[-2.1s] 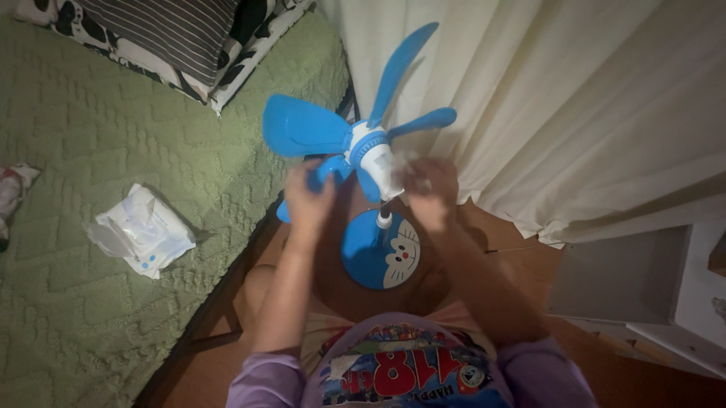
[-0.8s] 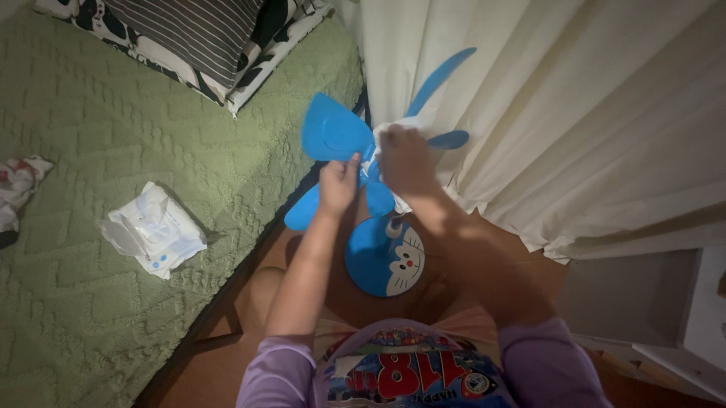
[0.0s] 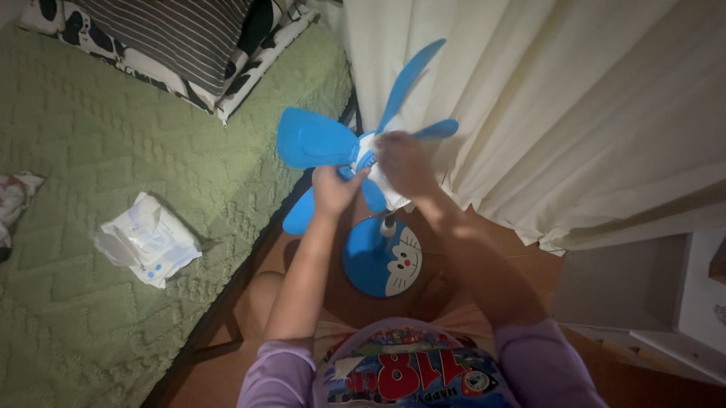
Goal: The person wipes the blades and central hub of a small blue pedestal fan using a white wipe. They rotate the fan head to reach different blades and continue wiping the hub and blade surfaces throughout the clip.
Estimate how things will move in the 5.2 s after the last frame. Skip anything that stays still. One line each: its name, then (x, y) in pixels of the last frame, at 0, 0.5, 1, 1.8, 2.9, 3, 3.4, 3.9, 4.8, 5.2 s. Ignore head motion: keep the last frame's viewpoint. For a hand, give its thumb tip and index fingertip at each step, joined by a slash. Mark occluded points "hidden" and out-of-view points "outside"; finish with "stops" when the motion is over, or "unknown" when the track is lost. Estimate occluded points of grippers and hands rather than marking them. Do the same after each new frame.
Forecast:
blue pedestal fan: (369, 156) (369, 158) (372, 149) (374, 153) (376, 156) (376, 157) (380, 156) (384, 154) (382, 154) (377, 155)
white wipe: (380, 145) (385, 146) (330, 135) (341, 155) (334, 169) (337, 166) (343, 170) (352, 161) (318, 123) (315, 125)
left hand: (366, 171)/(354, 159) (361, 166)/(352, 156) (307, 152)/(313, 166) (300, 152)/(314, 167) (294, 158)/(311, 168) (295, 157)/(309, 175) (294, 158)/(310, 171) (278, 161)/(295, 174) (290, 158)/(298, 163) (288, 159)/(299, 168)
right hand: (379, 157)/(378, 137) (380, 165)/(378, 146) (334, 157)/(325, 145) (337, 170)/(328, 160) (333, 176)/(328, 163) (328, 186)/(318, 170) (343, 181)/(332, 164) (332, 196)/(344, 158) (312, 186)/(303, 134) (313, 193)/(301, 135)

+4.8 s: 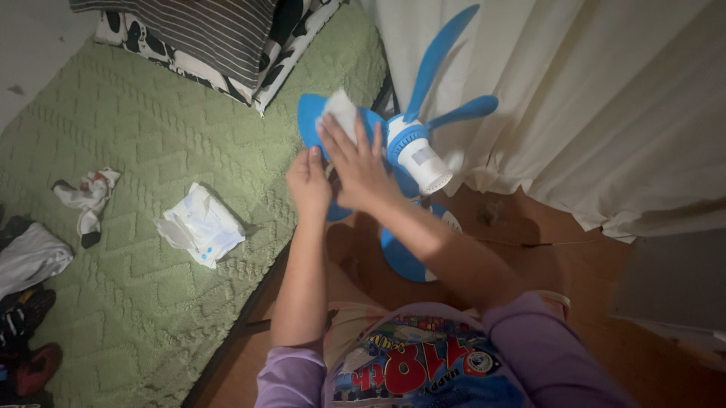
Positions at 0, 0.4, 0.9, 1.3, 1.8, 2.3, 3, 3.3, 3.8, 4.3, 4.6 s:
white wipe: (340, 112) (337, 115) (326, 139) (325, 133) (364, 145) (384, 146) (442, 142) (450, 135) (415, 110) (411, 115) (415, 85)
left hand: (315, 150)/(324, 154) (313, 151)/(325, 159) (281, 162)/(316, 155) (283, 176)/(330, 165) (304, 152)/(321, 168) (306, 143)/(324, 165) (400, 142)/(383, 110) (417, 96)/(417, 92) (402, 103)/(415, 93) (389, 101)/(410, 92) (388, 104)/(411, 94)
right hand: (338, 176)/(325, 125) (338, 183)/(322, 126) (341, 191)/(311, 149) (340, 179)/(314, 147) (372, 185)/(350, 153) (380, 173)/(377, 145) (459, 132)/(465, 123) (470, 126)/(477, 110) (419, 105)/(416, 97) (415, 106)/(422, 98) (428, 81)/(434, 71)

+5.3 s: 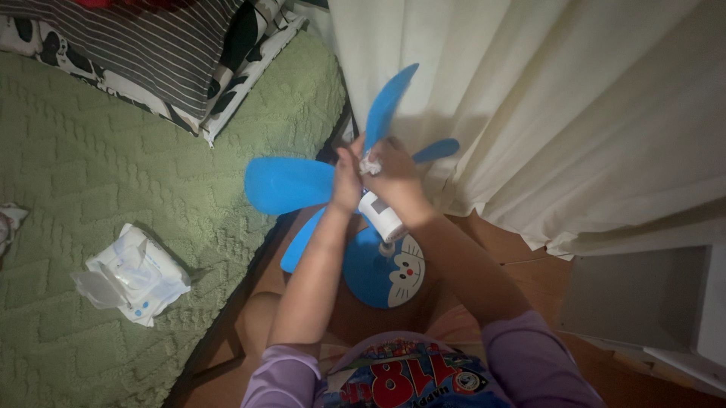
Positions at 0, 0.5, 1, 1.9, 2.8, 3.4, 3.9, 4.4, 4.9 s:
white wipe: (370, 165) (376, 161) (374, 157) (368, 168) (348, 106) (360, 86) (359, 143) (356, 89) (351, 124)
left hand: (340, 149)/(374, 132) (366, 147)/(375, 143) (348, 151)/(354, 149) (344, 153)/(355, 148) (306, 155)/(350, 138) (334, 106)/(340, 92) (339, 114)/(334, 104) (327, 129)/(326, 116) (320, 129)/(318, 115)
right hand: (364, 170)/(375, 158) (381, 160)/(381, 147) (378, 158)/(376, 148) (371, 162)/(370, 152) (366, 101)/(356, 89) (370, 97)/(366, 78) (323, 194)/(359, 140) (322, 142)/(362, 76) (330, 156)/(358, 105)

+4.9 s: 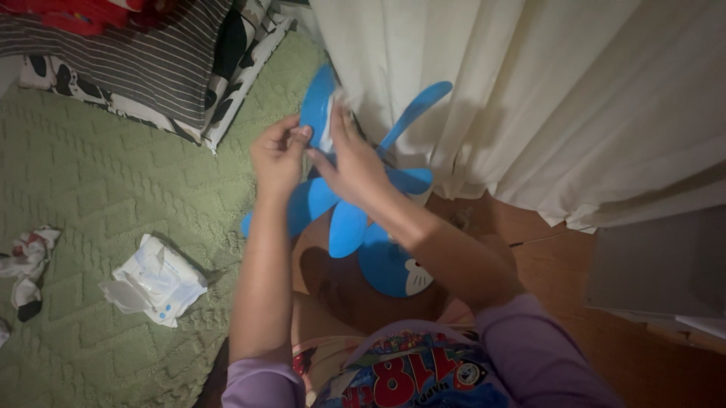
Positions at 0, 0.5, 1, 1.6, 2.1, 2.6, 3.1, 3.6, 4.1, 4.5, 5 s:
blue pedestal fan: (363, 181) (372, 183) (365, 180) (371, 188) (374, 187) (376, 191) (373, 188) (372, 184) (377, 186) (371, 178) (373, 179)
white wipe: (332, 122) (405, 155) (401, 161) (391, 108) (394, 112) (409, 92) (436, 84) (391, 147) (385, 141) (393, 134) (427, 152)
left hand: (305, 130)/(302, 117) (371, 151)/(382, 125) (387, 137)/(391, 125) (372, 134)/(375, 123) (370, 140)/(372, 126) (375, 148)/(378, 134) (371, 139)/(372, 128) (363, 137)/(365, 128) (367, 139)/(368, 128) (340, 148)/(356, 117) (376, 147)/(365, 123)
right hand: (316, 156)/(337, 103) (412, 155)/(415, 143) (401, 169)/(403, 156) (399, 109)/(402, 99) (407, 116)/(405, 112) (420, 91)/(422, 82) (437, 90)/(443, 84) (393, 147)/(394, 135) (390, 151)/(385, 147) (386, 157)/(375, 147) (425, 155)/(420, 146)

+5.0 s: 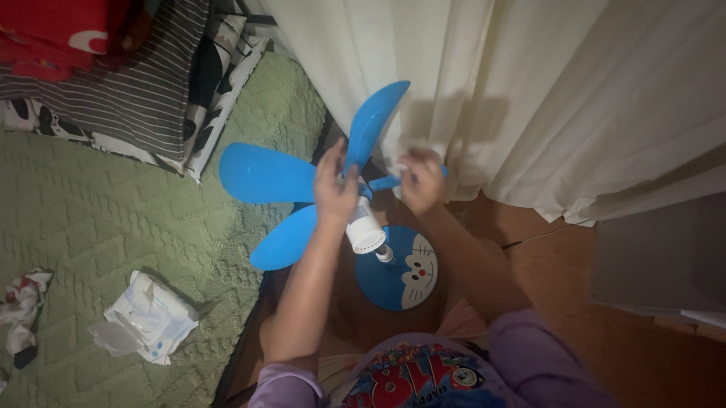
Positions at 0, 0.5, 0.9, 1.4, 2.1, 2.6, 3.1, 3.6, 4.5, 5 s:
blue pedestal fan: (356, 197) (353, 196) (353, 186) (355, 186) (340, 198) (342, 192) (339, 196) (340, 192) (334, 200) (341, 197)
white wipe: (406, 168) (409, 215) (392, 259) (378, 267) (266, 238) (300, 218) (295, 237) (300, 221) (275, 268) (319, 230)
left hand: (353, 167)/(341, 144) (329, 263)/(321, 252) (350, 252)/(343, 247) (285, 249)/(284, 244) (260, 251)/(266, 247) (255, 252)/(262, 244) (246, 251)/(240, 237) (247, 254)/(244, 240) (246, 258)/(254, 251) (241, 262)/(249, 251)
right hand: (404, 170)/(398, 162) (409, 219)/(411, 213) (398, 264)/(398, 259) (377, 278)/(376, 270) (271, 289)/(263, 252) (303, 239)/(310, 200) (305, 236)/(300, 228) (310, 236)/(311, 202) (281, 304)/(273, 265) (326, 253)/(331, 232)

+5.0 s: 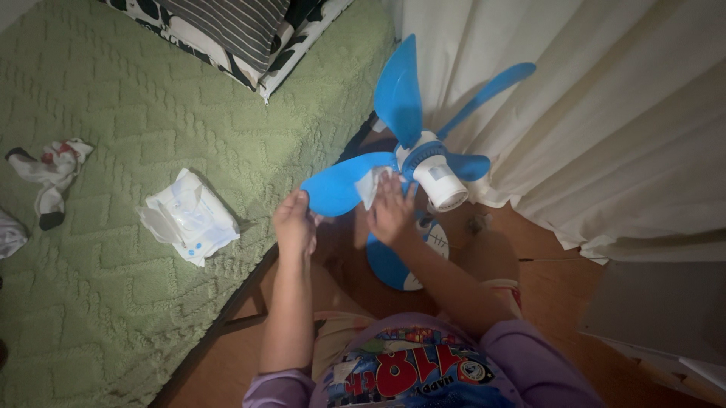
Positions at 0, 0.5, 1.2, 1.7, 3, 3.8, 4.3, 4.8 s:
white wipe: (373, 185) (381, 203) (400, 212) (401, 218) (386, 185) (362, 208) (362, 223) (406, 195)
left hand: (301, 192)/(310, 185) (296, 188)/(303, 185) (348, 216)/(368, 216) (382, 220)/(382, 213) (325, 190)/(359, 196) (312, 186)/(354, 194) (322, 188)/(360, 199) (363, 200)/(364, 200)
right hand: (374, 209)/(384, 190) (385, 229)/(389, 200) (393, 249)/(402, 215) (397, 251)/(404, 217) (367, 219)/(380, 188) (357, 258)/(356, 217) (347, 269)/(349, 234) (376, 229)/(399, 194)

